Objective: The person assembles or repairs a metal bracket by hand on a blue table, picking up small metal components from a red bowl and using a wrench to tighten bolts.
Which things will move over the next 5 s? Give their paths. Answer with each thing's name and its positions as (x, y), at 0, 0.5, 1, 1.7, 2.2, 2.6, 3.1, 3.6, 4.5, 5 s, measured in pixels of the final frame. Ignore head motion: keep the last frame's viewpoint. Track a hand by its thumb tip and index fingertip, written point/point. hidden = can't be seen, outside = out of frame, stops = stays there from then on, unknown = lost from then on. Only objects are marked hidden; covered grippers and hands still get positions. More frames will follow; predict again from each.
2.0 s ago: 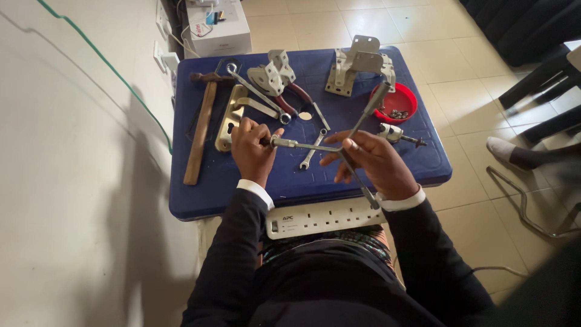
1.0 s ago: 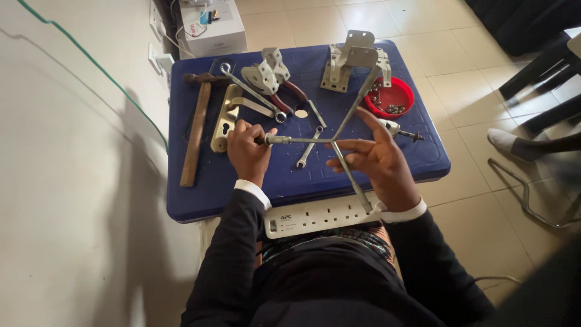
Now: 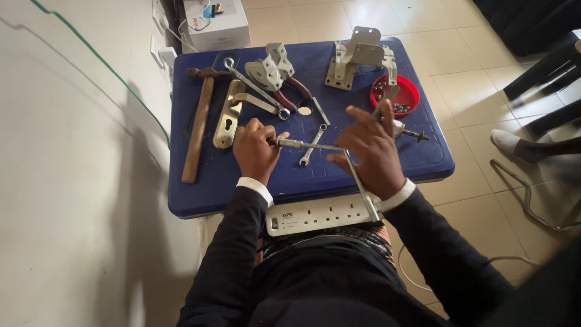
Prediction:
Y-shaped socket wrench: (346, 149) (338, 154) (338, 149) (409, 130) (429, 113) (434, 109) (430, 104) (396, 102) (319, 92) (319, 89)
metal clamp with bolt and washer: (271, 142) (274, 144) (274, 143) (280, 143) (292, 132) (337, 127) (353, 118) (332, 81) (301, 62) (317, 75)
left hand: (290, 135)/(270, 145) (286, 135)/(273, 143) (292, 136)/(275, 144) (291, 135)/(278, 141) (299, 136)/(290, 130) (337, 132)/(343, 123) (350, 124)/(356, 112) (336, 85)/(334, 78) (308, 66)/(304, 56) (323, 80)/(318, 72)
right hand: (325, 154)/(341, 148) (322, 156)/(346, 164) (325, 151)/(348, 159) (400, 129)/(408, 147) (416, 121)/(424, 115) (419, 116)/(429, 111) (420, 110)/(429, 101) (393, 116)/(395, 93) (316, 104)/(317, 81) (377, 96)/(404, 72)

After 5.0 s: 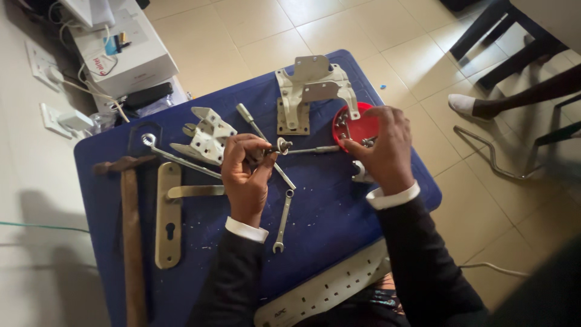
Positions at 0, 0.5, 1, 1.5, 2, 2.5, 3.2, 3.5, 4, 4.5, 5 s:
metal clamp with bolt and washer: (267, 152) (276, 153) (274, 155) (276, 155) (277, 154) (280, 156) stops
left hand: (277, 154)/(268, 149) (286, 155)/(280, 150) (286, 156)/(280, 151) (288, 157)/(282, 152) (289, 157)/(284, 151) (289, 160)/(286, 153) stops
right hand: (344, 142)/(369, 112) (345, 152)/(386, 99) (383, 132)/(380, 135) (362, 144)/(360, 147) (364, 149)/(354, 142) (383, 146)/(368, 135) (398, 142)/(382, 144) (383, 135)/(371, 126) (348, 152)/(357, 125) (345, 155)/(353, 131) (347, 169)/(347, 142)

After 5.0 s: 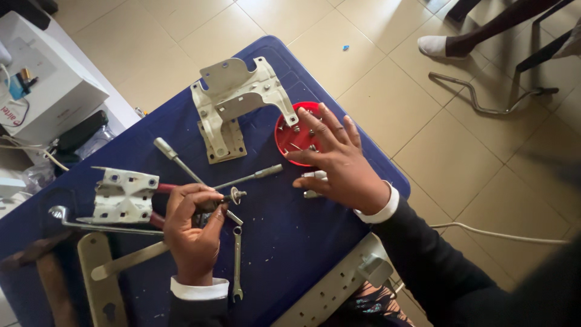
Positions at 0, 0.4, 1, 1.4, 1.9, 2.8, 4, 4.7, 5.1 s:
right hand: (295, 192)/(289, 160) (303, 192)/(293, 160) (313, 184)/(311, 157) (308, 174)/(310, 145) (289, 180)/(290, 129) (296, 175)/(303, 135) (292, 180)/(297, 133) (287, 180)/(284, 146) (292, 182)/(291, 143)

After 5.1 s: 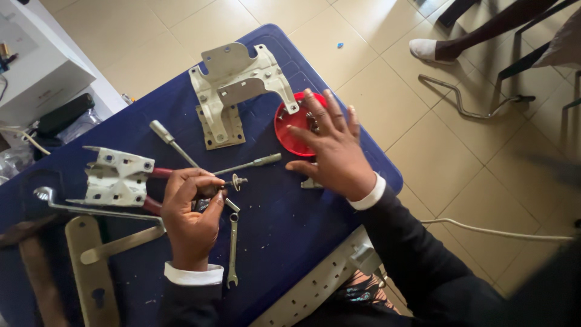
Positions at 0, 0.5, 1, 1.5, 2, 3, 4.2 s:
right hand: (288, 171)/(288, 132) (308, 147)/(310, 129) (301, 148)/(296, 140) (307, 127)/(307, 122) (289, 146)/(287, 126) (253, 248)/(228, 200) (303, 146)/(302, 135)

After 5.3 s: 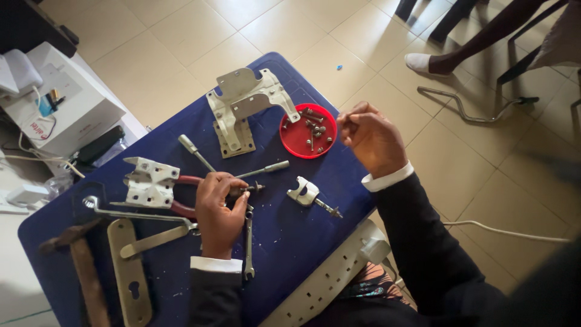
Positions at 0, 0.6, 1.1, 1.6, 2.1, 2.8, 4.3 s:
metal clamp with bolt and washer: (238, 191) (240, 190) (257, 179) (261, 189) (251, 196) (202, 208) (209, 207)
left hand: (246, 194)/(243, 187) (248, 192)/(244, 184) (266, 183)/(260, 174) (268, 195)/(264, 185) (256, 202)/(249, 191) (207, 206)/(198, 202) (217, 204)/(207, 201)
right hand: (358, 116)/(356, 118) (408, 121)/(406, 122) (476, 98)/(482, 98) (533, 37)/(538, 35) (539, 23)/(542, 16) (286, 132)/(277, 118) (304, 166)/(306, 113)

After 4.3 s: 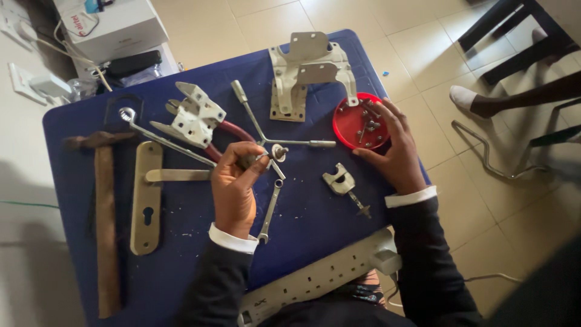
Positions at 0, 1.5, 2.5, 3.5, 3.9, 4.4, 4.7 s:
metal clamp with bolt and washer: (259, 159) (230, 204) (264, 209) (285, 194) (285, 196) stops
white metal clamp with bolt and washer: (343, 183) (355, 177) (362, 176) stops
left hand: (267, 159)/(259, 152) (227, 205)/(221, 205) (271, 210)/(266, 205) (282, 207)/(265, 184) (276, 207)/(266, 185) (268, 205)/(260, 183) (272, 205)/(264, 183)
right hand: (352, 153)/(377, 103) (343, 192)/(349, 155) (312, 208)/(317, 190) (323, 181)/(318, 199) (318, 185)/(314, 199) (322, 185)/(318, 195) (314, 189)/(310, 197)

